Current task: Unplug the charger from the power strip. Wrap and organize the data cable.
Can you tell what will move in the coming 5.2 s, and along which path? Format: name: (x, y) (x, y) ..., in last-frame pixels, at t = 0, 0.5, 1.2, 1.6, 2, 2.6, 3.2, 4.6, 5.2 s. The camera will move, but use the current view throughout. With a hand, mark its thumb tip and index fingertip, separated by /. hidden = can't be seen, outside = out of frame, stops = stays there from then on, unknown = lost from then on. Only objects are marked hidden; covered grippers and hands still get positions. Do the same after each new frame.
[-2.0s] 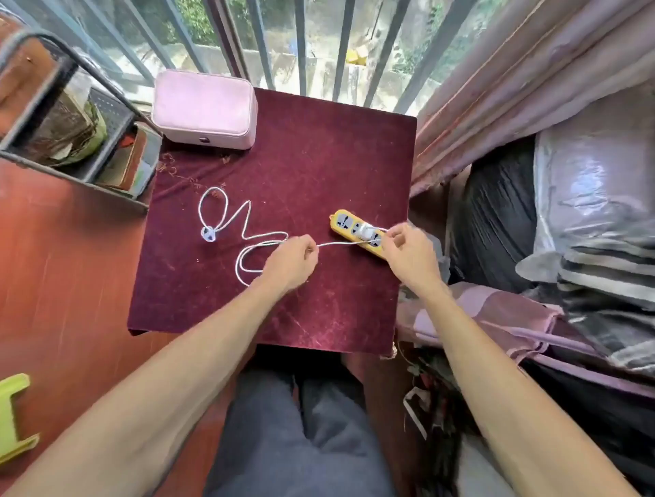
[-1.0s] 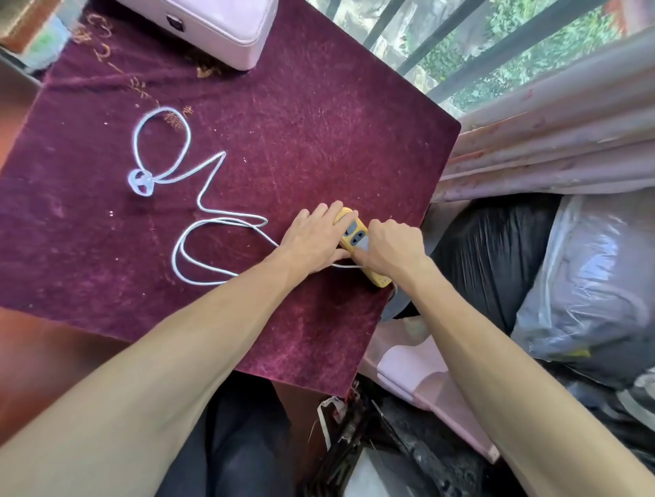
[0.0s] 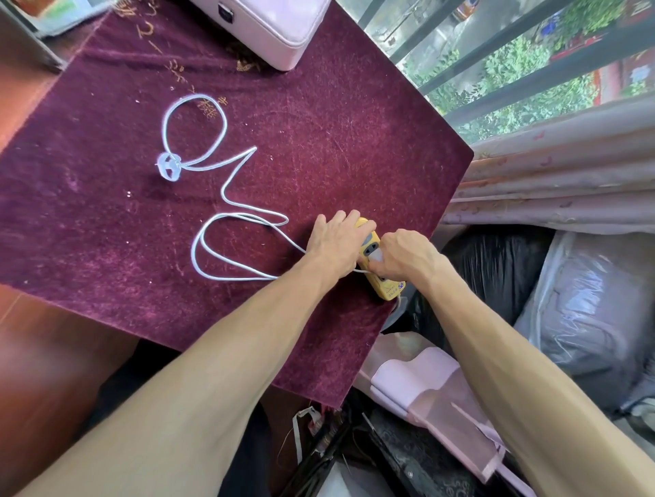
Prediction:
white charger plug: (376, 254) (399, 271) hidden hidden hidden hidden (105, 276) hidden (32, 378)
white data cable: (237, 210) (237, 210) (345, 423) (333, 402) (337, 466) (272, 316) (267, 241) hidden outside
left hand: (356, 251)/(369, 220) (365, 239)/(372, 207) unknown
right hand: (356, 254)/(394, 259) (383, 275)/(393, 279) unknown

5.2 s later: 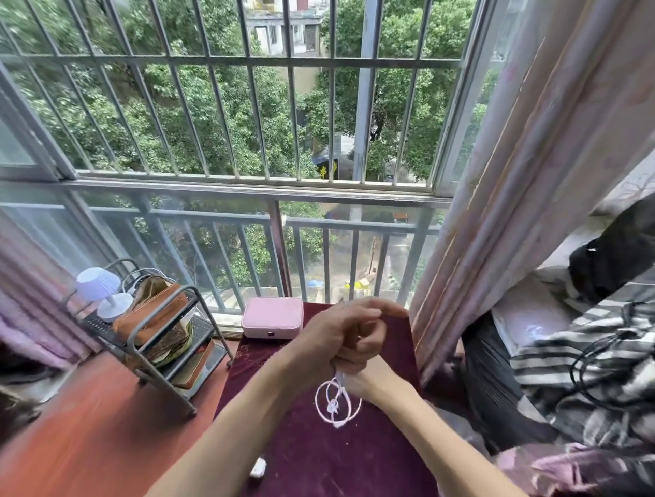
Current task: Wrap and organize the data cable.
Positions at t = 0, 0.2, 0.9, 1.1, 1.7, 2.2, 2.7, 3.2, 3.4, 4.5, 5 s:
white data cable: (337, 400) (335, 443) (380, 437) (424, 416) (425, 408) (345, 364) (364, 356) (322, 359) (322, 356) (346, 357) (341, 306)
left hand: (381, 315)/(404, 321) (361, 312)/(381, 309) (305, 305)/(320, 295) (254, 277)/(268, 267) (248, 293)/(231, 319) (361, 323)/(356, 337) (290, 251)/(298, 258) (335, 278)/(333, 292) (338, 293)/(336, 297) (342, 317)/(345, 307) (376, 449)/(363, 487)
right hand: (347, 364)/(336, 380) (320, 388)/(319, 374) (365, 385)/(360, 376) (391, 350)/(385, 356) (425, 348)/(420, 366) (347, 336)/(343, 345) (410, 414)/(402, 420) (326, 338)/(341, 303) (340, 300)/(330, 303) (341, 253)/(332, 278) (425, 177)/(404, 187)

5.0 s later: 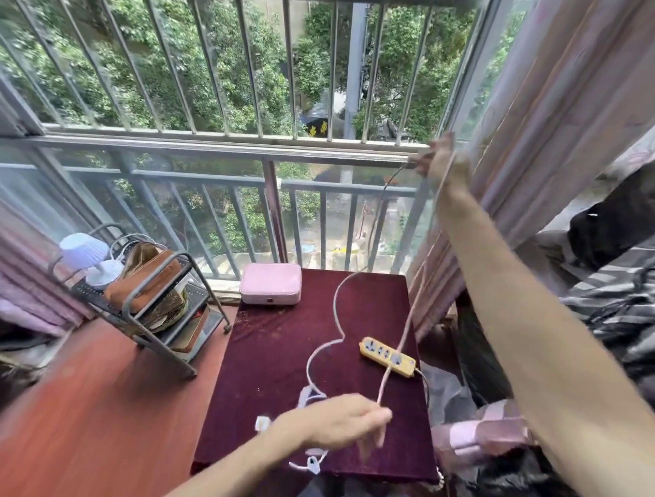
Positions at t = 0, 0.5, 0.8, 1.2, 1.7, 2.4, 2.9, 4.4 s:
white data cable: (353, 274) (403, 205) (390, 223) (344, 313) (326, 331) (323, 366) (357, 364) (333, 363)
left hand: (390, 412)/(376, 447) (325, 349)/(327, 369) (327, 284)/(347, 285) (376, 252)/(414, 231) (347, 304)/(376, 277) (311, 293)/(347, 269) (394, 333)/(410, 378) (358, 330)/(384, 324)
right hand: (445, 134)/(421, 145) (373, 81)/(370, 97) (379, 190)/(368, 193) (333, 295)/(328, 308) (330, 366)/(322, 362) (350, 406)/(341, 387) (365, 332)/(364, 326) (348, 405)/(360, 399)

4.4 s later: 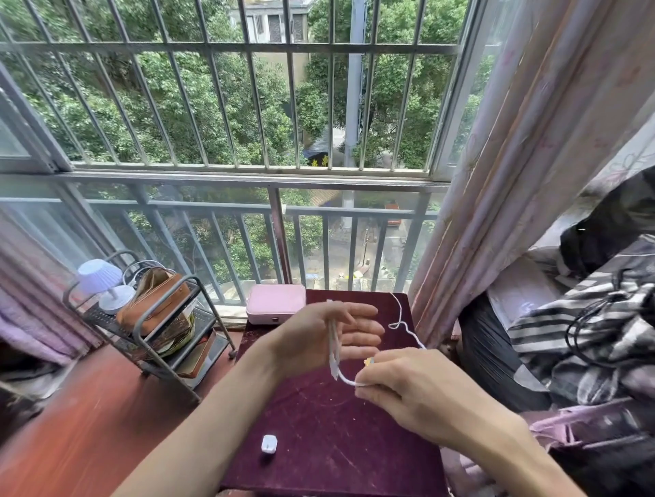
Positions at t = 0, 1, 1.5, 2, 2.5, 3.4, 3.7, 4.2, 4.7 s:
white data cable: (336, 354) (362, 334) (339, 340) (356, 366) (359, 340) (342, 335) (359, 350) (373, 340) (348, 322)
left hand: (357, 324)/(381, 319) (396, 308)/(415, 319) (360, 318)/(378, 291) (399, 364)/(419, 360) (398, 327)/(425, 324) (355, 316)/(351, 276) (388, 346)/(407, 336) (419, 331)/(454, 325) (369, 296)/(376, 286)
right hand: (350, 386)/(361, 385) (378, 312)/(364, 317) (356, 386)/(362, 391) (380, 317)/(382, 317) (383, 300)/(371, 307) (380, 395)/(405, 395) (409, 270)/(403, 270) (382, 292)/(370, 298) (360, 376)/(356, 370)

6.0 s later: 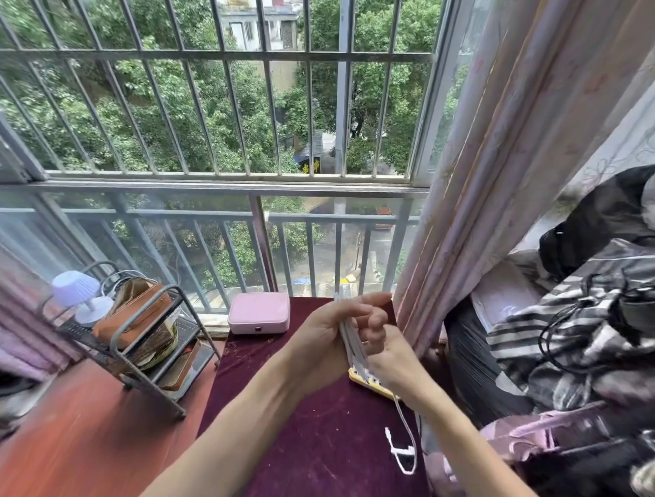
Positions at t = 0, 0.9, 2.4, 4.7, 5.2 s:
white data cable: (352, 343) (349, 358) (344, 343) hidden (381, 341)
left hand: (375, 314)/(393, 305) (367, 309)/(401, 366) (354, 297)/(366, 309) unknown
right hand: (356, 344)/(353, 357) (357, 295)/(359, 305) (358, 314)/(343, 327) unknown

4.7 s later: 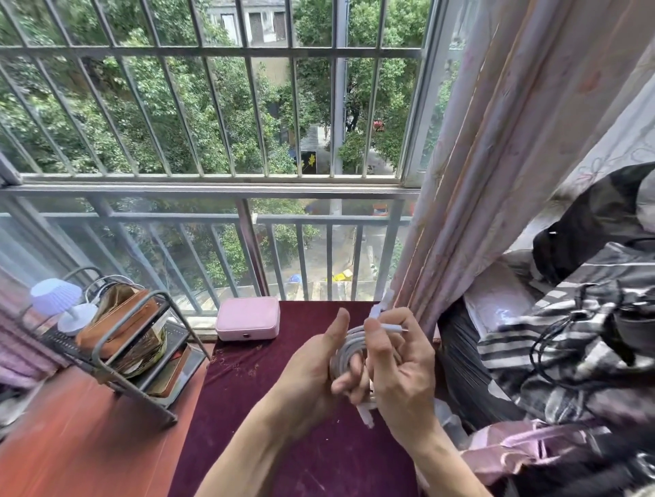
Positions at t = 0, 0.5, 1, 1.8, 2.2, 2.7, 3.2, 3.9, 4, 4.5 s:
white data cable: hidden (358, 369) (355, 369) (351, 351) (355, 354) (365, 365) (363, 366) (359, 368) (360, 370) (362, 377)

